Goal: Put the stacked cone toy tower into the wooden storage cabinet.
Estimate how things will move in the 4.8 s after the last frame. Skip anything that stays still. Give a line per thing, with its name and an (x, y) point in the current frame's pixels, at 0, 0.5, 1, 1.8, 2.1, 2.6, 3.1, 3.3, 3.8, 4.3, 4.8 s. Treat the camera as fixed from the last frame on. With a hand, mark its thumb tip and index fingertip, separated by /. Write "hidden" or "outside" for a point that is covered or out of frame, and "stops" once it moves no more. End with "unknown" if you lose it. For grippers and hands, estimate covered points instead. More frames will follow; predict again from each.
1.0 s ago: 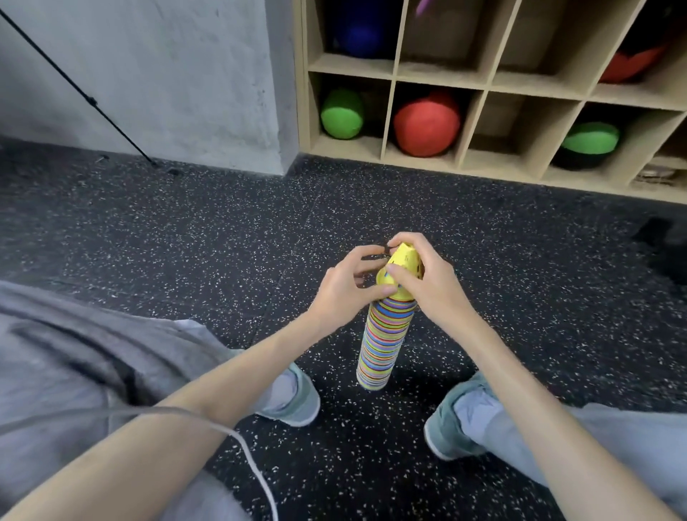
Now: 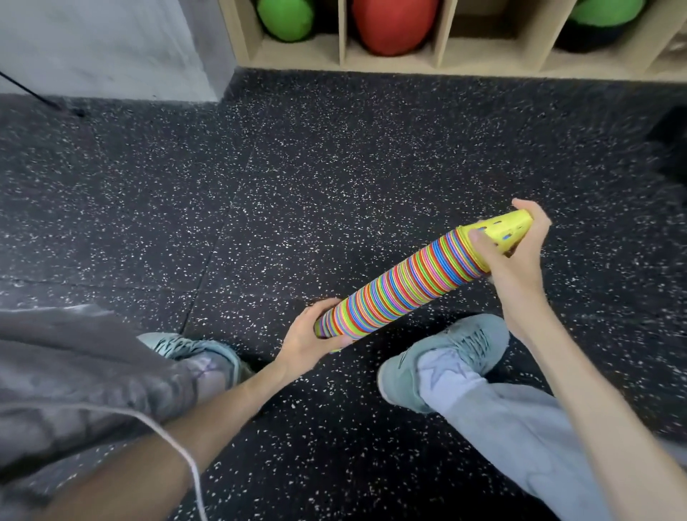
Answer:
stack of multicolored cones with yellow top: (416, 279) (429, 291) (417, 287) outside hidden hidden outside outside outside hidden hidden
left hand: (353, 340)/(340, 303) (358, 341)/(342, 306) (338, 335)/(330, 296) (77, 87)/outside unknown
right hand: (476, 232)/(512, 199) (491, 252)/(535, 224) (488, 250)/(534, 219) unknown

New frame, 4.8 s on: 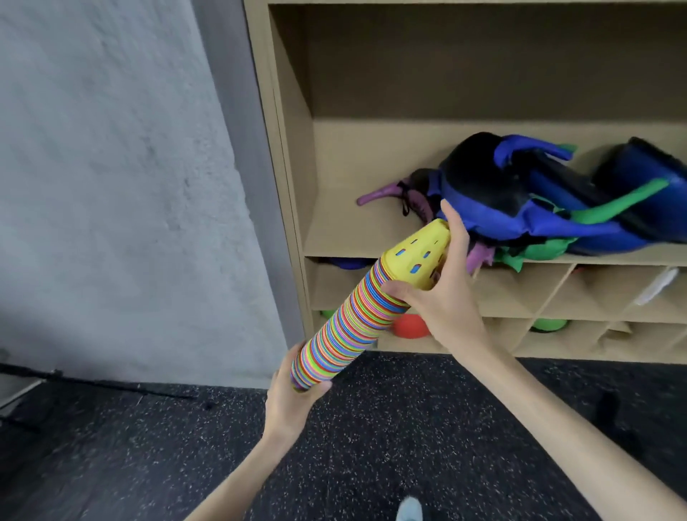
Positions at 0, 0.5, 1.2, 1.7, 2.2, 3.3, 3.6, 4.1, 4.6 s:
stack of multicolored cones with yellow top: (365, 312) (354, 227) (339, 194) (342, 186) (333, 194) (329, 162) (325, 158) stops
left hand: (326, 388)/(312, 348) (338, 294)/(322, 274) (337, 239)/(324, 232) (341, 221)/(330, 222) (334, 236)/(322, 229) (332, 197)/(322, 192) (329, 189)/(320, 185) (333, 191)/(321, 181) (333, 194)/(322, 181)
right hand: (377, 285)/(439, 205) (363, 200)/(386, 143) (336, 170)/(348, 135) (339, 168)/(349, 136) (329, 176)/(338, 148) (328, 152)/(330, 125) (324, 149)/(322, 125) (320, 143)/(322, 120) (322, 144)/(323, 120)

